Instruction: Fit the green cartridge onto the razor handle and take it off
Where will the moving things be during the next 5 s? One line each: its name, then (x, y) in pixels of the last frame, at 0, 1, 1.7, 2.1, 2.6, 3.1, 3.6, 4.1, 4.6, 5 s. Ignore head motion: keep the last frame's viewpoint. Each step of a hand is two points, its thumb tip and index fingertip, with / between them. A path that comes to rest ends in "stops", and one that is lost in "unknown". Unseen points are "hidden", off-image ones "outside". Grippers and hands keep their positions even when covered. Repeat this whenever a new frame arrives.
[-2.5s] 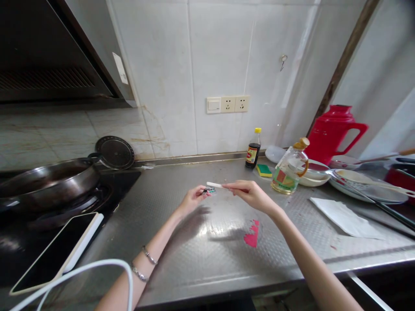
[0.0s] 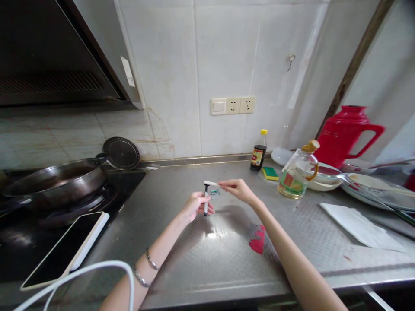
black and silver razor handle: (206, 200) (205, 199) (204, 194) (204, 192) (205, 192) (204, 192) (204, 188) (205, 191) (203, 190) (204, 187)
white toothbrush: (220, 185) (225, 184) (226, 177) (219, 192) (219, 199) (216, 204) (223, 199) (224, 201) (215, 209) (208, 216)
left hand: (211, 198)/(210, 199) (210, 197)/(209, 198) (211, 194)/(207, 193) (211, 193)/(208, 191) (210, 193)/(208, 190) (210, 194)/(208, 191) (205, 191)/(207, 191) (207, 194)/(209, 193) stops
right hand: (223, 186)/(218, 184) (227, 186)/(222, 183) (228, 179)/(223, 181) (220, 189)/(218, 199) (218, 197)/(216, 206) (215, 198)/(212, 208) (227, 206)/(222, 194) (224, 212)/(218, 197) (220, 215)/(214, 200) (214, 220)/(205, 205)

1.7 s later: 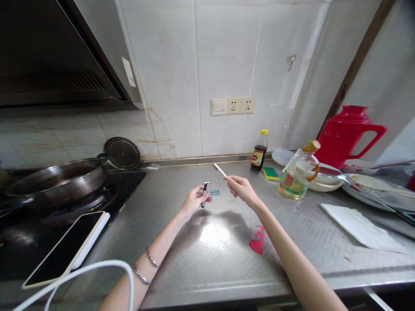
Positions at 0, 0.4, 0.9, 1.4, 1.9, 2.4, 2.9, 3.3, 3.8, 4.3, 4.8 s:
white toothbrush: (226, 177) (220, 192) (219, 199) (216, 204) (224, 200) (224, 201) (215, 209) (208, 216) (223, 181) (220, 183) (218, 183)
right hand: (228, 179)/(223, 181) (220, 189)/(218, 199) (218, 197)/(216, 206) (215, 198)/(212, 208) (227, 206)/(222, 194) (224, 212)/(218, 198) (220, 215)/(214, 200) (214, 220)/(205, 206) (223, 184)/(216, 179) (220, 185)/(214, 181) (218, 184)/(212, 180)

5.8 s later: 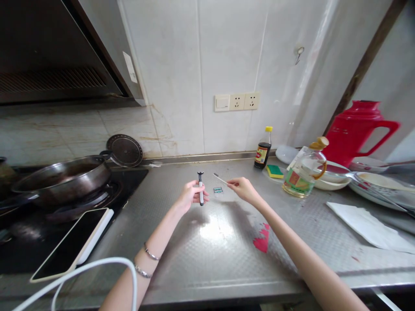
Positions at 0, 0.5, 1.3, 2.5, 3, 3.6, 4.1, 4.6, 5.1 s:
white toothbrush: (228, 183) (222, 208) stops
right hand: (229, 185)/(225, 186) (223, 208)/(220, 209) (219, 197)/(215, 183) (220, 192)/(219, 192) (220, 192)/(219, 192) (221, 189)/(219, 192) (221, 189)/(219, 192) (221, 185)/(220, 187) (217, 186)/(216, 189)

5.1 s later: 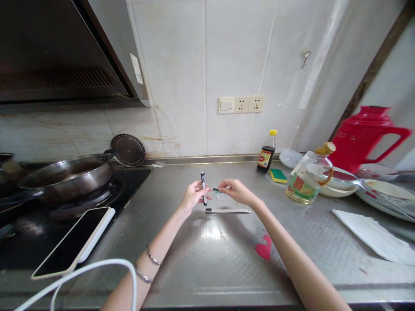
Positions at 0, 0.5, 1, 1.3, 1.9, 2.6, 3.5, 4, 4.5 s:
green razor cartridge: (217, 190) (215, 192) (215, 190) (215, 190) (214, 190) (214, 193) (211, 188) (210, 187) (214, 181)
right hand: (220, 189)/(219, 192) (217, 190)/(215, 193) (223, 189)/(218, 189) (219, 194)/(213, 191) (218, 190)/(215, 191) (216, 194)/(211, 194) (213, 194)/(214, 190) (214, 192)/(210, 189) (219, 185)/(215, 182)

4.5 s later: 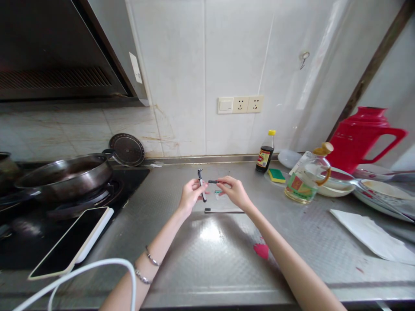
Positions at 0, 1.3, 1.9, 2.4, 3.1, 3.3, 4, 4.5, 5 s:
black and silver razor handle: (202, 186) (211, 194) (212, 195) (212, 195) (213, 196) (214, 197) (214, 198) (214, 197) (209, 191)
left hand: (209, 185)/(204, 183) (220, 200)/(215, 197) (221, 201)/(217, 198) (221, 200)/(216, 199) (222, 201)/(217, 199) (222, 201)/(218, 200) (223, 201)/(219, 201) (222, 200)/(218, 202) (216, 192)/(214, 194)

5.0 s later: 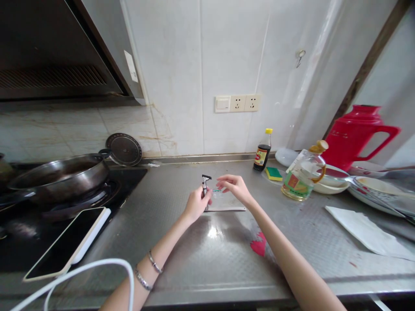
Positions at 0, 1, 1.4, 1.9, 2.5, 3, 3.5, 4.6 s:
green razor cartridge: (207, 176) (202, 173) (202, 183) stops
green razor cartridge: (194, 197) (194, 197) (194, 197) (194, 197) (194, 195) (196, 196) (206, 192) (212, 190)
left hand: (213, 191)/(211, 193) (195, 190)/(196, 192) (191, 197)/(190, 199) (190, 199)/(189, 200) (194, 200)/(192, 199) (191, 199)/(192, 200) (201, 194)/(202, 194) (209, 194)/(209, 191)
right hand: (222, 184)/(216, 181) (208, 198)/(212, 204) (204, 200)/(207, 200) (204, 202)/(207, 203) (217, 184)/(224, 192) (224, 183)/(227, 190) (217, 187)/(216, 189) (212, 188)/(213, 192)

